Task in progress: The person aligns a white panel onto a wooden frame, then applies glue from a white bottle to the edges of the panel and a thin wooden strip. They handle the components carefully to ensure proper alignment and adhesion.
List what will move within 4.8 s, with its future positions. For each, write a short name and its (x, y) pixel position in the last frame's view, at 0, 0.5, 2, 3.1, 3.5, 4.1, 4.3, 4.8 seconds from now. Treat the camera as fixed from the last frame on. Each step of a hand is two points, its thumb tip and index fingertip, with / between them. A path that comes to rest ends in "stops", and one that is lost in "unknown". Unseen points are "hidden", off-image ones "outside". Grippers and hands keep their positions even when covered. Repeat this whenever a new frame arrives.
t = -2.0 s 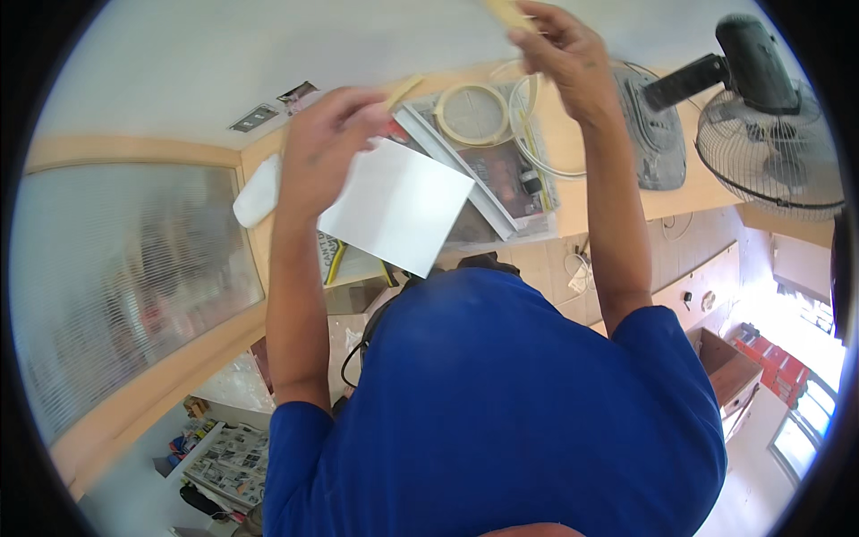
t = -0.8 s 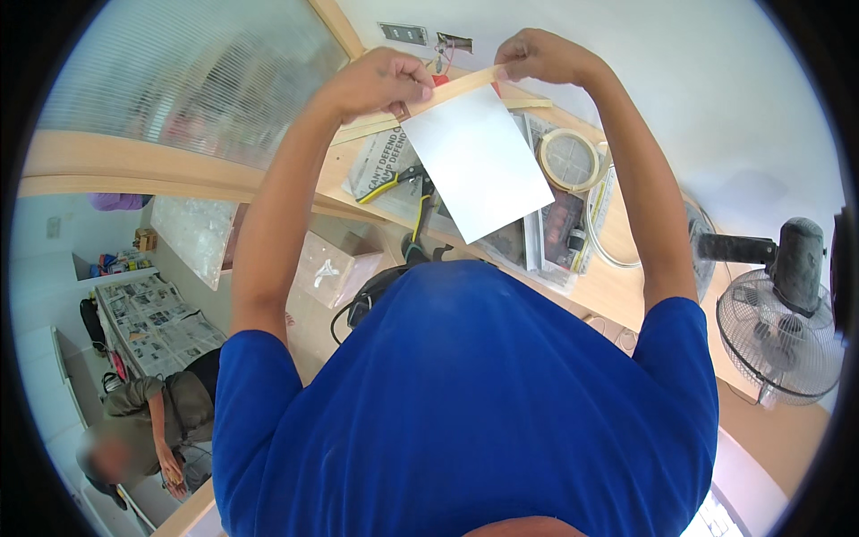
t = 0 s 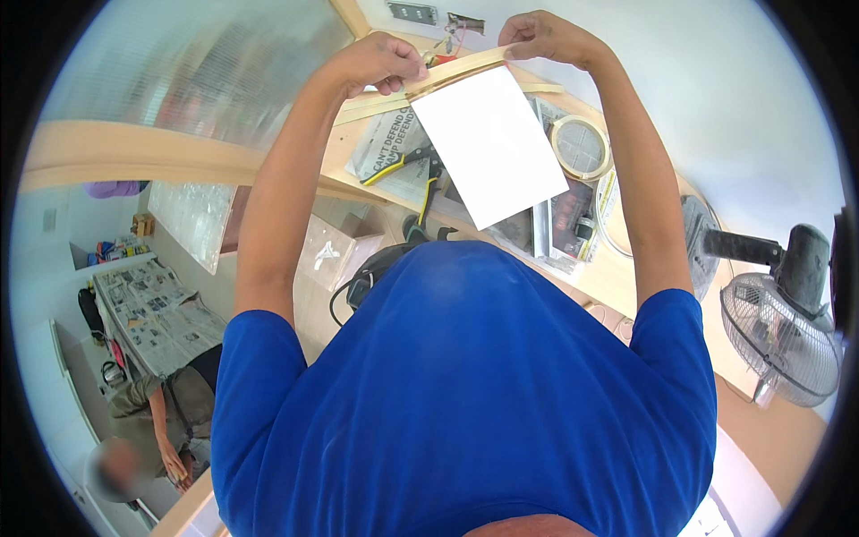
thin wooden edging strip: (459, 66) (458, 69) (460, 71) (654, 131) (661, 170) (646, 177) (646, 184) (641, 185)
yellow-handled snips: (417, 161) (417, 161) (417, 161) (389, 170) (385, 182) (567, 253) (584, 240) (606, 243)
left hand: (425, 74)/(417, 77) (420, 78)/(411, 78) (421, 83)/(414, 82) (429, 209)/(405, 158) (396, 199)/(386, 169) (525, 313)/(553, 246) (542, 300)/(566, 235) (564, 288)/(596, 231)
right hand: (506, 58)/(504, 51) (508, 56)/(504, 49) (510, 64)/(505, 54) (667, 169)/(676, 165) (665, 204)/(673, 199) (651, 222)/(660, 211) (653, 234)/(662, 222) (654, 233)/(662, 221)

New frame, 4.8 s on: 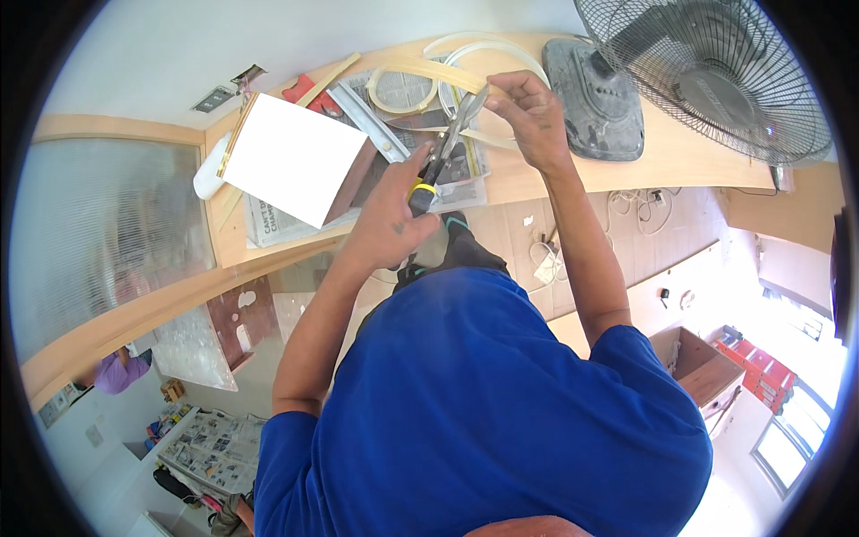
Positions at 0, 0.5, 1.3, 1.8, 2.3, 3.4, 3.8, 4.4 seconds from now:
thin wooden edging strip: (436, 71) (441, 72) (436, 72) (432, 67) (432, 67) (455, 75) (463, 192) (430, 257)
yellow-handled snips: (444, 148) (449, 147) (443, 141) (443, 126) (445, 135) (486, 111) stops
white glue bottle: (212, 168) (212, 168) (212, 168) (212, 168) (212, 168) (212, 168) (236, 157) (205, 149)
wooden box with white panel: (294, 158) (294, 158) (294, 158) (294, 158) (294, 158) (299, 151) (317, 153) (317, 153)
left hand: (432, 218)/(423, 146) (435, 214)/(431, 148) (426, 202)/(425, 142) (433, 185)/(429, 129) (451, 169)/(439, 118) (257, 164)/(257, 161) (223, 167)/(243, 170) (189, 153)/(189, 156)
right hand: (485, 99)/(490, 81) (483, 99)/(490, 78) (475, 95)/(482, 76) (475, 84)/(482, 66) (468, 40)/(466, 21) (446, 65)/(424, 75) (450, 163)/(433, 185) (421, 266)/(414, 270)

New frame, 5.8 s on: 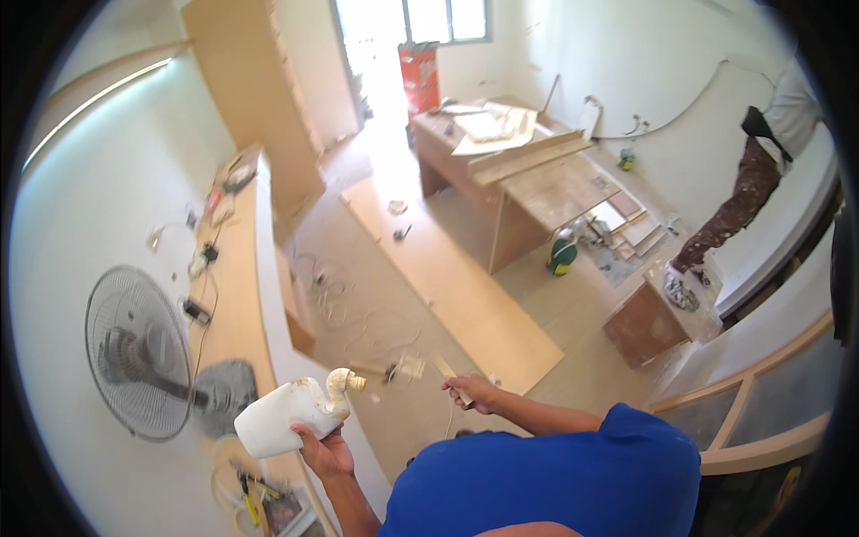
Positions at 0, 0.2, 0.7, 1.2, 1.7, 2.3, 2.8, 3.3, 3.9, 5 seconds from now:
thin wooden edging strip: (452, 380) (473, 336) (442, 284) (427, 272) (473, 245) (388, 218) (490, 286) (467, 346) (470, 352) (476, 336)
white glue bottle: (293, 415) (318, 345) (424, 301) (424, 290) (386, 275) (398, 274) (369, 280) (373, 314) (368, 309) (390, 313)
left hand: (290, 425)/(291, 401) (325, 354)/(313, 335) (438, 322)/(434, 299) (449, 312)/(442, 284) (391, 287)/(393, 263) (416, 293)/(410, 272) (378, 281)/(382, 273) (378, 310)/(387, 306) (392, 315)/(379, 298) (417, 319)/(407, 302)
right hand: (447, 380)/(444, 389) (467, 346)/(457, 347) (427, 313)/(424, 271) (418, 299)/(428, 272) (465, 262)/(464, 248) (386, 256)/(394, 241) (483, 293)/(476, 287) (463, 341)/(461, 339) (465, 333)/(463, 328) (473, 321)/(471, 313)

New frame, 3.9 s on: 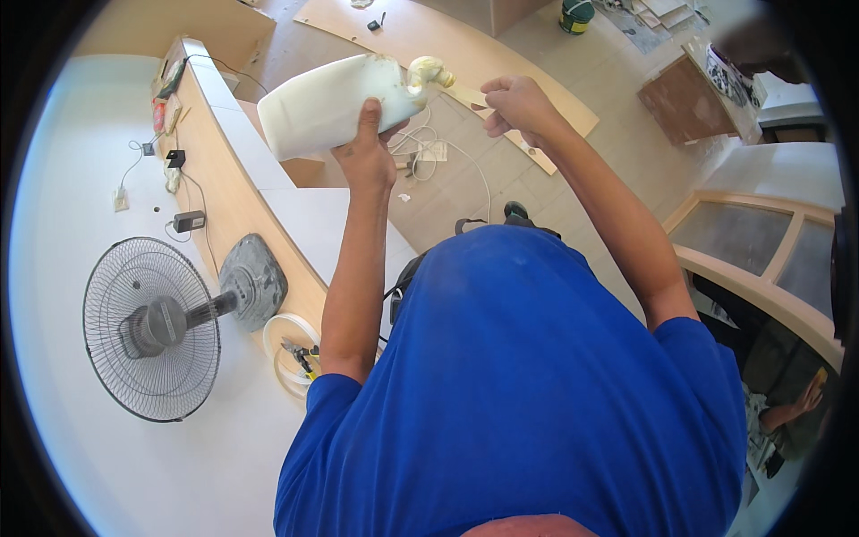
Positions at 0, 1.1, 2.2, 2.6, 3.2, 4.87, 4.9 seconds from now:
thin wooden edging strip: (499, 121) (503, 99) (515, 83) (531, 94) (582, 135) (589, 96) (590, 96)
white glue bottle: (342, 105) (372, 99) (353, 94) (348, 110) (408, 91) (477, 93) (475, 96)
left hand: (374, 99)/(351, 86) (411, 93)/(390, 76) (389, 87)/(359, 72) (367, 105)/(354, 87) (420, 92)/(423, 75) (515, 108)/(492, 79) (513, 111)/(490, 82)
right hand: (487, 97)/(482, 92) (494, 80)/(488, 70) (517, 70)/(507, 67) (547, 103)/(538, 99) (584, 147)/(574, 124) (594, 107)/(582, 102) (595, 107)/(583, 102)

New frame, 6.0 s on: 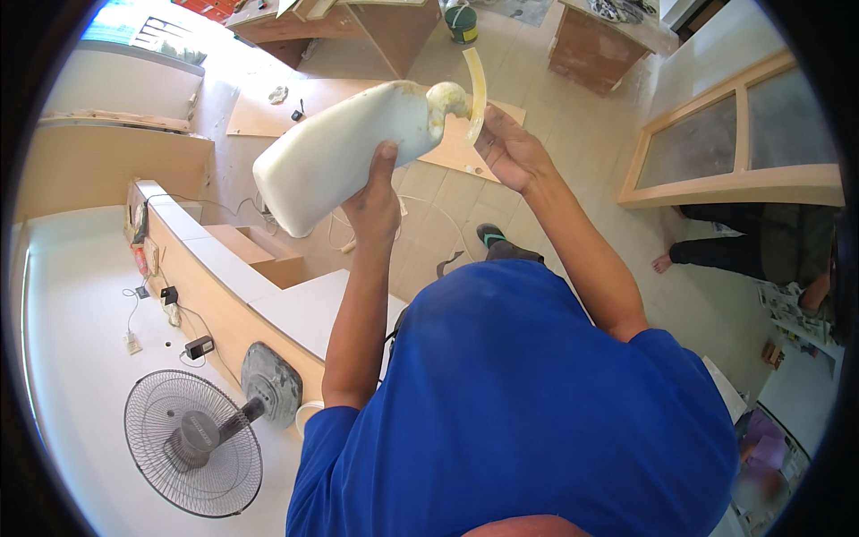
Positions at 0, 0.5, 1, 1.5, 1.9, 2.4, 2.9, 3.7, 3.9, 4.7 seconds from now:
thin wooden edging strip: (479, 97) (475, 96) (487, 83) (489, 67) (482, 72) (451, 87) (400, 131) (295, 444) (327, 503) (355, 530)
white glue bottle: (352, 150) (378, 98) (397, 95) (394, 97) (370, 91) (362, 139) (246, 220) outside (491, 528) (471, 521)
left hand: (391, 144)/(357, 124) (416, 91)/(391, 77) (429, 84)/(408, 75) (426, 85)/(402, 76) (408, 80)/(371, 67) (399, 122)/(375, 112) (257, 203)/(254, 196) outside (488, 520)/(481, 523) (470, 513)/(462, 512)
right hand: (489, 105)/(472, 105) (491, 109)/(473, 106) (503, 87)/(488, 89) (508, 77)/(490, 80) (503, 78)/(486, 82) (471, 87)/(454, 94) (430, 129)/(414, 139) (292, 434)/(307, 442) (321, 499)/(332, 496) (343, 529)/(357, 530)

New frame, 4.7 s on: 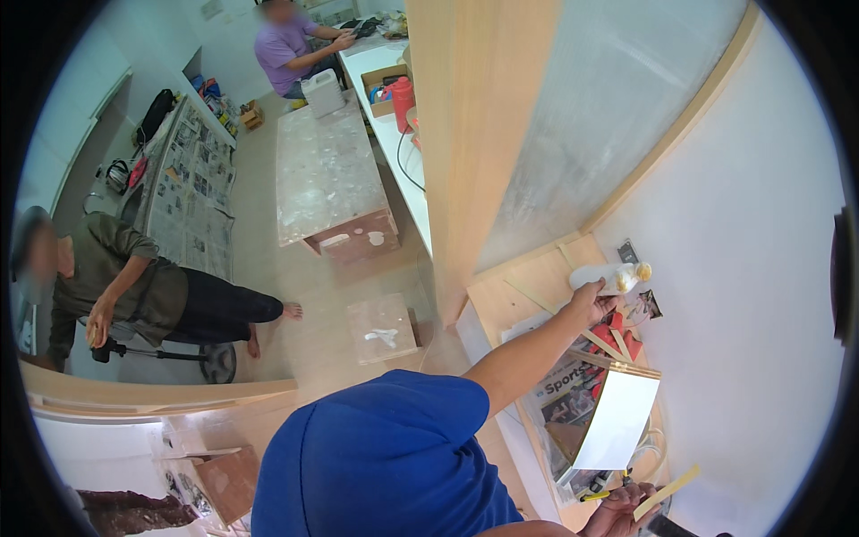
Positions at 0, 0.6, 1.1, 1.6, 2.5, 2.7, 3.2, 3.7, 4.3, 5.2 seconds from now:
thin wooden edging strip: (666, 491) (651, 516) (635, 520) (623, 522) outside outside outside outside outside outside
white glue bottle: (605, 279) (598, 239) (602, 232) (595, 238) stops
left hand: (602, 277)/(609, 283) (598, 246)/(609, 241) (603, 236)/(617, 235) (597, 238)/(620, 248) (506, 536)/outside outside outside (469, 516)/(497, 536) (455, 515)/outside (447, 523)/outside
right hand: (664, 511)/(665, 488) (643, 529)/(644, 514) (626, 534)/(638, 510) (613, 536)/(622, 513) outside outside outside outside outside outside

